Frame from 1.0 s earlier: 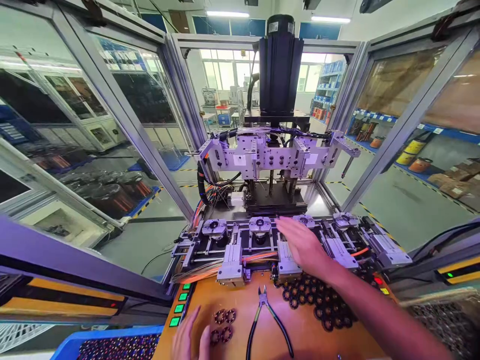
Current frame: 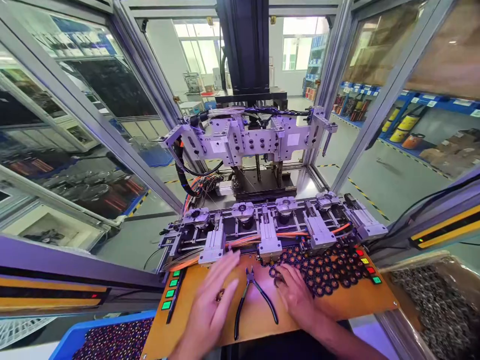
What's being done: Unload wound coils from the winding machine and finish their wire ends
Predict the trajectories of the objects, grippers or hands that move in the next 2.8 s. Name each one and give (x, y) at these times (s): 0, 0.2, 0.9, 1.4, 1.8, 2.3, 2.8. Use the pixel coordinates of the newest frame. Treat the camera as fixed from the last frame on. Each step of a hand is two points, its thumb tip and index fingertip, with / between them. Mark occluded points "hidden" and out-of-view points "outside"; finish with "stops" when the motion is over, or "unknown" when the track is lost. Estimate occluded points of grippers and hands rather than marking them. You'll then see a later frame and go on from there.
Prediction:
black ring-shaped stator core: (278, 281) (260, 310) (291, 199) (284, 202) stops
black ring-shaped stator core: hidden (255, 312) hidden hidden (274, 281) (278, 278) (276, 283)
left hand: (237, 277)/(244, 256) (253, 322)/(255, 293) unknown
right hand: (281, 284)/(272, 286) (265, 315)/(259, 318) (292, 205)/(288, 208) (287, 202)/(284, 206) (295, 204)/(284, 204) (298, 210)/(283, 207) (291, 228)/(280, 221)

